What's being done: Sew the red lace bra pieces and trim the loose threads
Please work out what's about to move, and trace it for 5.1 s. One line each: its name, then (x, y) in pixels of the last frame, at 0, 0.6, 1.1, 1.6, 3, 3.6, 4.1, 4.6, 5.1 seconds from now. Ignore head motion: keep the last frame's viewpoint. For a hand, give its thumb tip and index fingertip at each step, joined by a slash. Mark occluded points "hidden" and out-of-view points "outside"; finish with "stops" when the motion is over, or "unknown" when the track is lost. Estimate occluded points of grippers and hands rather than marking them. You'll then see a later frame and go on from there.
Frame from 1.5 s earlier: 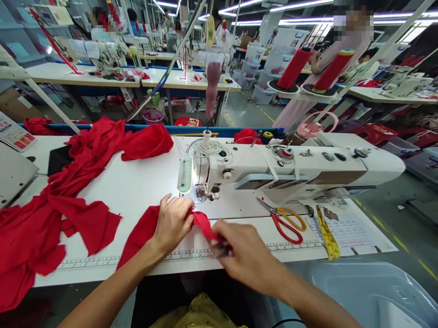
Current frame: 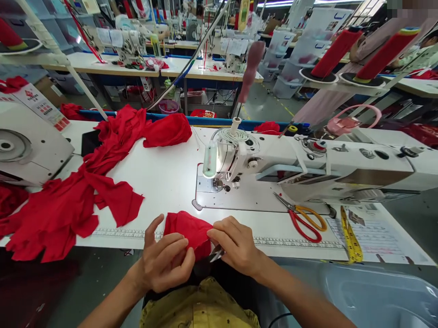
red lace bra piece: (188, 233) (126, 171) (173, 188) (172, 184) (174, 180) (176, 182) stops
small pink thread snips: (217, 252) (169, 199) (223, 209) hidden hidden hidden (259, 185) stops
left hand: (184, 243)/(193, 256) (151, 204)/(166, 201) (208, 210)/(210, 210) (206, 197)/(210, 197) (208, 194)/(214, 193) (212, 195)/(215, 196) (209, 197)/(214, 193) (214, 199)/(213, 198) (211, 196)/(211, 199)
right hand: (223, 235)/(210, 237) (173, 183)/(166, 185) (219, 198)/(207, 201) (241, 192)/(242, 184) (228, 202)/(214, 195) (227, 201)/(217, 193) (227, 201)/(217, 194) (227, 197)/(222, 196) (221, 195)/(218, 199)

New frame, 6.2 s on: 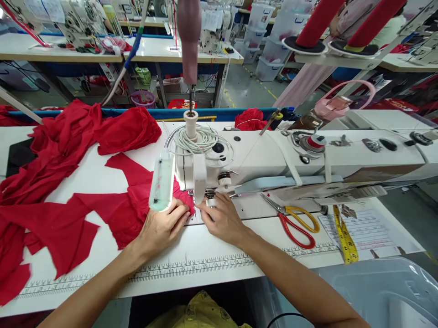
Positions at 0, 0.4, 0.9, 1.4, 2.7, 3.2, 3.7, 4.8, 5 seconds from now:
red lace bra piece: (137, 200) (132, 203) (131, 213) (130, 213) (131, 204) (131, 204) (132, 204) (134, 201) (135, 200)
left hand: (186, 211)/(187, 212) (194, 205)/(186, 210) (185, 205)/(183, 212) (186, 204)/(185, 211) (184, 208)/(189, 209) (183, 207)/(190, 208) (183, 208)/(190, 209) (182, 215)/(193, 207) (179, 216)/(192, 208)

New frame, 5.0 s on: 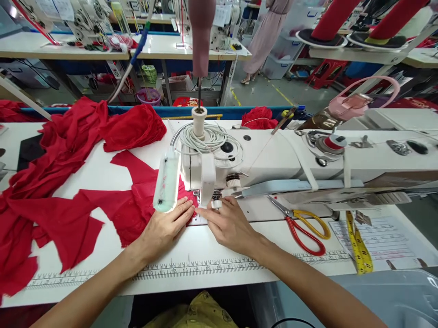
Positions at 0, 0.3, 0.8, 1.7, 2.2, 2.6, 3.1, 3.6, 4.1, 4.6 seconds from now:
red lace bra piece: (138, 199) (140, 198) (139, 196) (139, 196) (135, 188) (128, 197) (119, 209) (115, 210) (124, 247) (122, 250)
left hand: (182, 216)/(195, 208) (185, 217)/(195, 209) (186, 217)/(196, 208) (182, 215)/(194, 206) (179, 207)/(190, 200) unknown
right hand: (211, 214)/(196, 209) (207, 214)/(197, 212) (209, 215)/(200, 214) (211, 212)/(206, 216) (210, 212)/(209, 215) (211, 211)/(203, 206) (208, 213)/(200, 211) (162, 240)/(165, 236) (170, 279)/(169, 279) (169, 275)/(171, 271)

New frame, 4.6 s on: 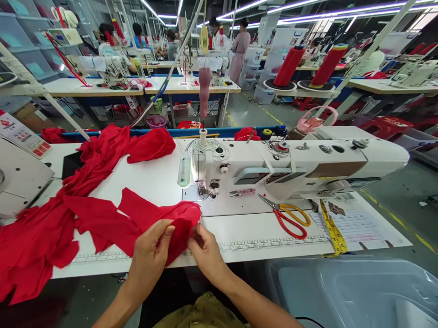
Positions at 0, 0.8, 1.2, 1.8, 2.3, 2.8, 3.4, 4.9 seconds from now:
red lace bra piece: (156, 219) (198, 222) (197, 217) (199, 220) (197, 215) (197, 214) (198, 215) (199, 212)
left hand: (174, 227)/(176, 233) (189, 233)/(192, 217) (194, 229)/(198, 220) (196, 231)/(193, 208) (196, 225)/(195, 205) (192, 225)/(194, 208) (191, 227)/(198, 223) (195, 222)/(193, 203)
right hand: (186, 239)/(188, 238) (211, 234)/(207, 216) (203, 224)/(196, 220) (204, 226)/(200, 215) (203, 225)/(203, 206) (204, 226)/(198, 215) (204, 224)/(202, 208) (203, 225)/(204, 205)

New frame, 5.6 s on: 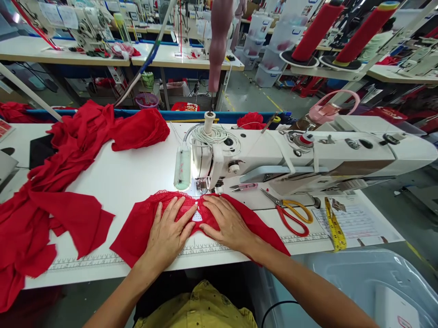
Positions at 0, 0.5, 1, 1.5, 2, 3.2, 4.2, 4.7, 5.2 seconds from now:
red lace bra piece: (196, 211) (197, 214) (198, 223) (197, 227) (199, 224) (202, 218) stops
small pink thread snips: (245, 187) (245, 187) (245, 187) (245, 187) (245, 187) (238, 184) (208, 215) stops
left hand: (191, 221)/(196, 205) (191, 207)/(190, 193) (201, 210)/(198, 214) (200, 216)/(198, 219) (200, 213)/(195, 217) (202, 205)/(198, 213) (201, 205)/(203, 210) stops
right hand: (201, 225)/(201, 202) (212, 199)/(208, 190) (210, 197)/(208, 205) (211, 200)/(208, 208) (212, 199)/(209, 203) (242, 192)/(241, 189) (204, 214)/(208, 227) (205, 213)/(203, 225) (206, 210)/(205, 225)

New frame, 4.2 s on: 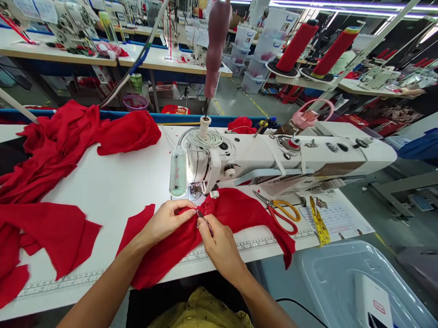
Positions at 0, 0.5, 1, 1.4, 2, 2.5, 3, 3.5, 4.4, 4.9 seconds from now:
small pink thread snips: (203, 220) (203, 217) (206, 215) (207, 222) (206, 219) (206, 224) (207, 225) (212, 214) (203, 217) (204, 216)
right hand: (200, 219)/(203, 233) (201, 219)/(198, 231) (202, 215)/(201, 231) (205, 214)/(199, 229) (203, 216)/(201, 231) (204, 216)/(200, 231) (205, 217)/(202, 233) (205, 211)/(201, 212) (206, 222)/(206, 219) (207, 220)/(209, 223)

